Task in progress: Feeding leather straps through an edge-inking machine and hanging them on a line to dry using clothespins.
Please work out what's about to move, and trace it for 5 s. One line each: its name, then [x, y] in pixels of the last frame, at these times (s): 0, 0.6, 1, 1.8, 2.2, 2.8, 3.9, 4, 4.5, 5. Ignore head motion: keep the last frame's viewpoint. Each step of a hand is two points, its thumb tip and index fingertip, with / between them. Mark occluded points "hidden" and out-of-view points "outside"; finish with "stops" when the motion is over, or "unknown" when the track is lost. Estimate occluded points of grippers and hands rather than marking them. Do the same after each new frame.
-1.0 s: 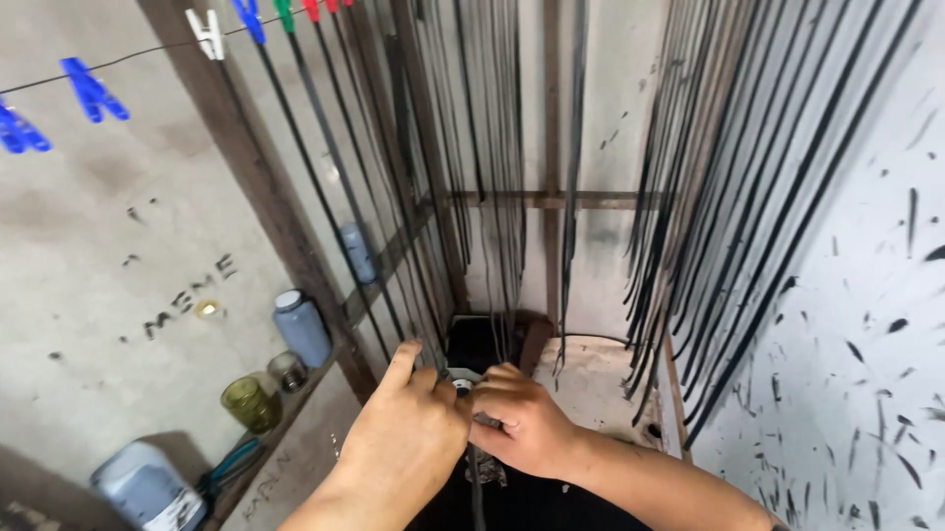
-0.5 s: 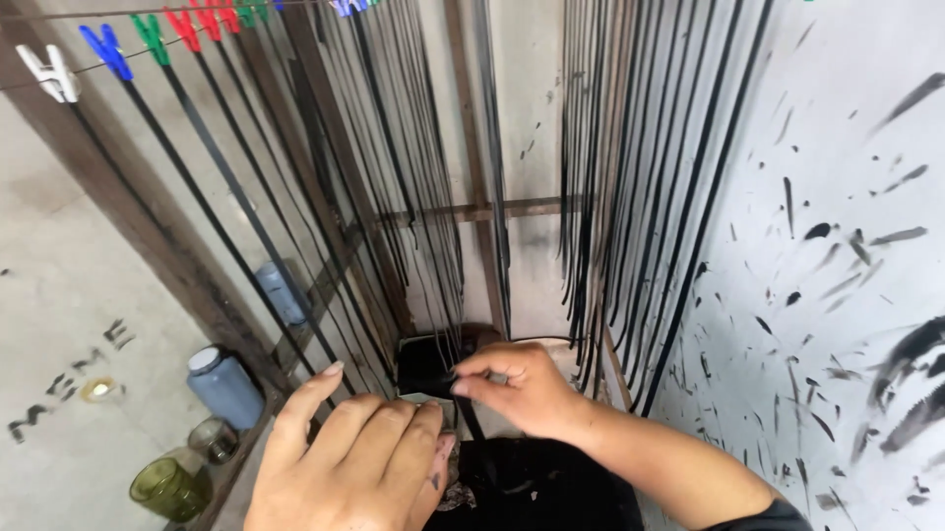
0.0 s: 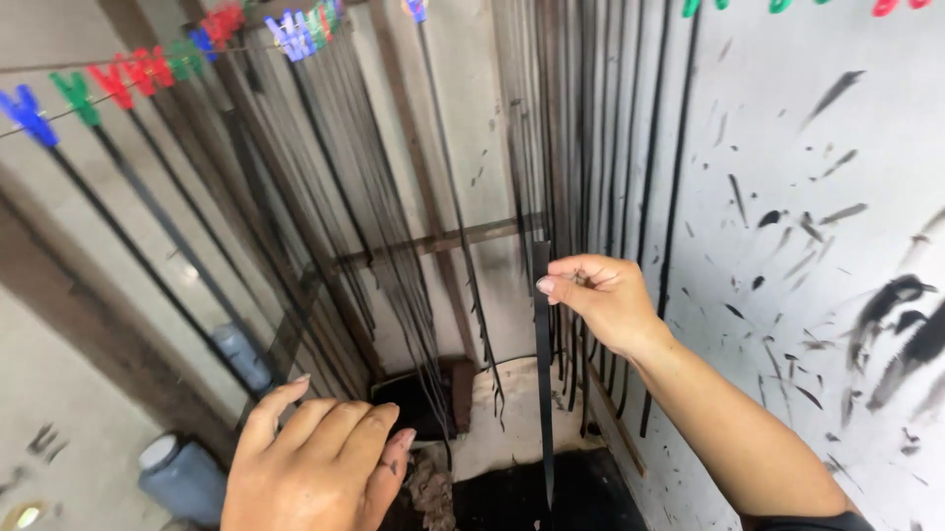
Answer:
black leather strap: [545, 369] [580, 339] [646, 312] [701, 237] [714, 219] [729, 199] [745, 188] [747, 189] [754, 193] [745, 201]
red plastic clothespin: [895, 6] [895, 6] [895, 6] [895, 6] outside outside outside outside outside outside
left hand: [397, 431]/[393, 416] [439, 317]/[433, 310] [580, 219]/[593, 190] [806, 64]/outside outside outside outside outside outside [725, 86]/[716, 26]
right hand: [545, 285]/[547, 274] [601, 244]/[605, 234] [678, 216]/[683, 209] [718, 169]/[721, 161] [739, 141]/[744, 134] [770, 93]/[777, 84] [800, 60]/[811, 50] [797, 60]/[810, 50] [795, 67]/[823, 37] [777, 61]/[791, 28]

